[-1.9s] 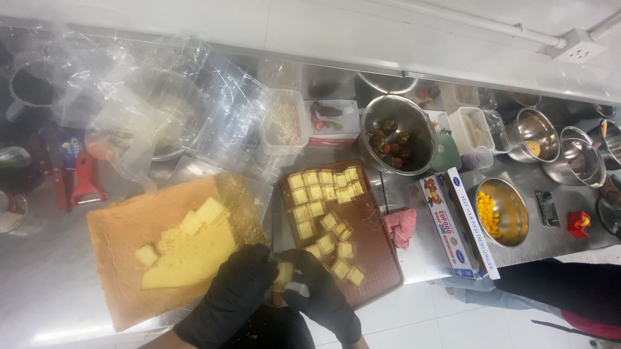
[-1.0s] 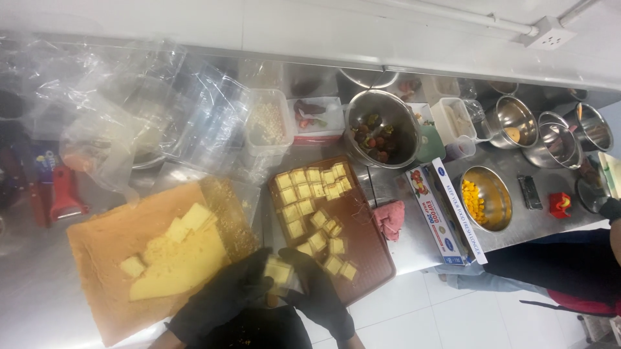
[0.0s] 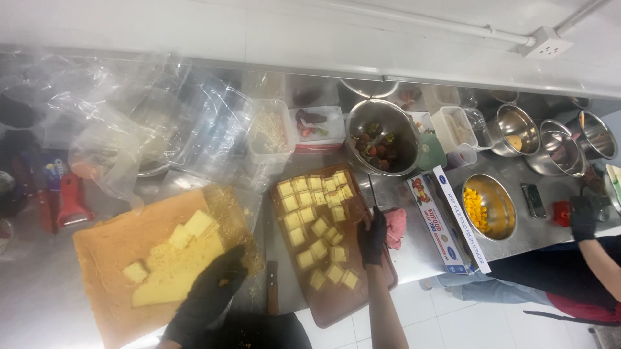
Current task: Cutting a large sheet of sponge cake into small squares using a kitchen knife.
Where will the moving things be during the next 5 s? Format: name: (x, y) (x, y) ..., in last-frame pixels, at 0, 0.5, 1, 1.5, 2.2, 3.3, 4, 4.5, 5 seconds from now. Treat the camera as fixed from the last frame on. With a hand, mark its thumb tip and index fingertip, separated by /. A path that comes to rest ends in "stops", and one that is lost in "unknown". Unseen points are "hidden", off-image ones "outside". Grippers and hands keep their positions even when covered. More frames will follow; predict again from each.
sponge cake square: (198, 223) (198, 220) (206, 219) (261, 265) (272, 291) (275, 298) (273, 300) (271, 301) (279, 295)
small clear plastic cup: hidden hidden (307, 246) (272, 273) (267, 298) (281, 301) (280, 305) (272, 305) (277, 301)
left hand: (242, 277)/(242, 251) (206, 238)/(187, 208) (209, 232)/(198, 205) (254, 280)/(255, 246) (272, 314)/(275, 264) (265, 308)/(263, 303) (269, 294)/(266, 294) (258, 307)/(259, 306) (261, 323)/(260, 311)
right hand: (361, 223)/(375, 208) (371, 228)/(383, 223) (308, 257)/(299, 250) (277, 270)/(269, 252) (263, 310)/(268, 274) (272, 316)/(268, 274) (267, 310)/(263, 277) (262, 317)/(261, 274) (271, 309)/(273, 271)

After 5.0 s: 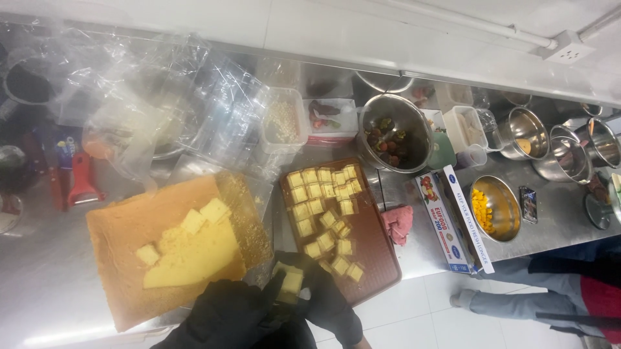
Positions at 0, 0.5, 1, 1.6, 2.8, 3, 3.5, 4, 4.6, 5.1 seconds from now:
sponge cake square: (290, 281) (321, 248) (364, 235) stops
sponge cake square: (214, 211) (214, 211) (214, 211) (195, 218) (270, 251) (273, 254) (272, 259) (272, 259) (274, 263) hidden
small clear plastic cup: (289, 287) (321, 250) (364, 236) stops
left hand: (267, 309)/(265, 297) (261, 296)/(266, 256) (206, 244)/(189, 209) (204, 226)/(189, 204) (258, 266)/(274, 230) (267, 272)/(277, 236) (262, 267)/(275, 244) (260, 258)/(263, 257) (256, 267)/(263, 257) (257, 261)/(259, 256)
right hand: (279, 296)/(283, 259) (306, 268)/(318, 238) (368, 219)/(380, 211) (371, 204)/(389, 191) (276, 269)/(277, 235) (278, 272)/(278, 236) (278, 280)/(279, 239) (277, 277)/(281, 239) (275, 278)/(275, 244) (275, 287)/(269, 253)

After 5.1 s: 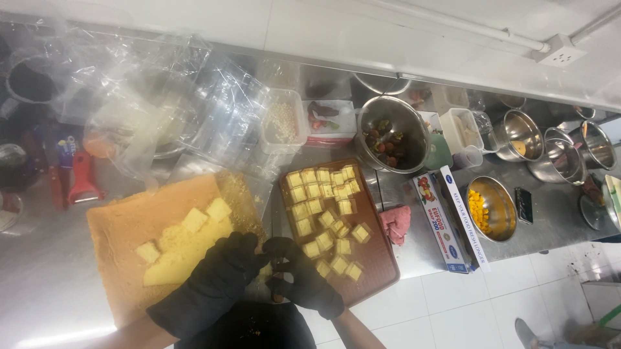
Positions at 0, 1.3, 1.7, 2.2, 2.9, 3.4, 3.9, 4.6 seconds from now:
sponge cake square: hidden (254, 254) (258, 259) (262, 256) (263, 258) (263, 260) (272, 258) (285, 265)
left hand: (254, 258)/(255, 253) (253, 272)/(266, 257) (254, 269)/(252, 236) (256, 248)/(263, 232) (256, 257)/(263, 236) (260, 260)/(265, 242) (261, 265)/(268, 238) (274, 257)/(276, 237)
right hand: (271, 283)/(265, 249) (273, 287)/(263, 252) (273, 279)/(268, 244) (269, 273)/(265, 244) (275, 274)/(268, 241) (274, 279)/(272, 250) (277, 278)/(276, 243) (276, 281)/(293, 244)

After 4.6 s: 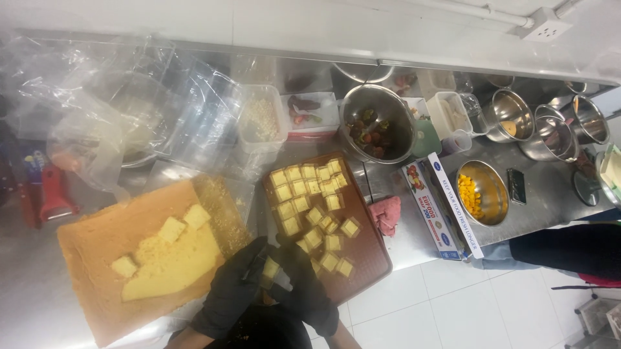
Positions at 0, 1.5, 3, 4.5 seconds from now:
sponge cake square: (271, 269) hidden (347, 216) (347, 216)
sponge cake square: (197, 216) (205, 219) (260, 279) (288, 262)
left hand: (262, 260)/(263, 240) (213, 230)/(199, 204) (259, 275)/(256, 263) (245, 268)/(247, 253)
right hand: (266, 284)/(280, 245) (322, 212)/(322, 201) (269, 287)/(266, 247) (312, 267)/(319, 239)

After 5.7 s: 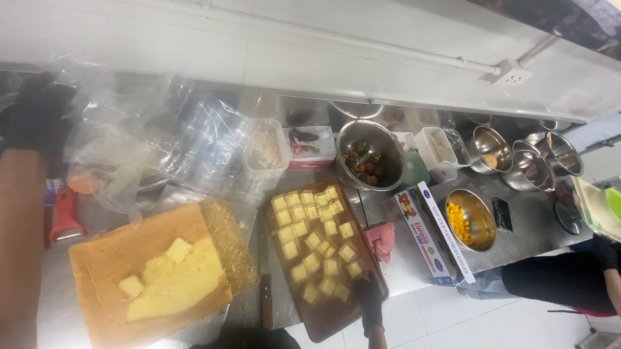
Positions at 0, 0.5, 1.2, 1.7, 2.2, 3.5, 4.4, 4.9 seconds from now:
large clear plastic bag: (102, 107) (125, 111) (211, 175) (187, 174) (164, 196) (108, 163) (82, 144) (40, 154)
left hand: (43, 95)/(47, 83) (107, 101)/(105, 99) (258, 295)/(269, 269) (196, 204)/(192, 187) (163, 147)/(158, 135) (141, 149)/(139, 141) (108, 116)/(113, 81) unknown
right hand: (367, 280)/(369, 273) (336, 254)/(348, 236) (283, 197)/(277, 184) (202, 267)/(191, 250) (143, 306)/(127, 282) (189, 310)/(181, 291) (211, 310)/(199, 294) (215, 310)/(202, 297)

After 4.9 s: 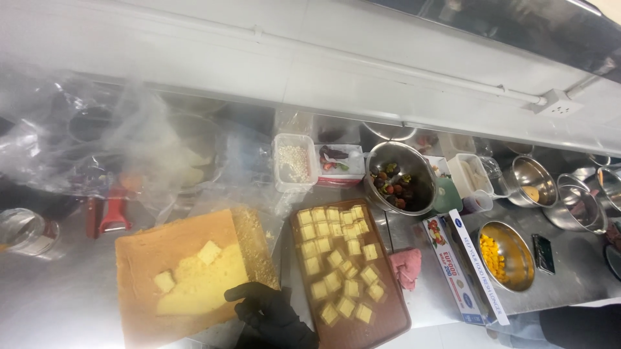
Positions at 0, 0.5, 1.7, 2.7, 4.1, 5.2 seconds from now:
sponge cake square: (209, 253) (209, 253) (209, 253) hidden (303, 304) (304, 319)
large clear plastic bag: (124, 154) (70, 165) (210, 170) stops
right hand: (244, 313)/(234, 298) (247, 301)/(244, 269) outside/(335, 326) (328, 321)/(319, 313) (298, 320)/(301, 288) (291, 337)/(297, 296)

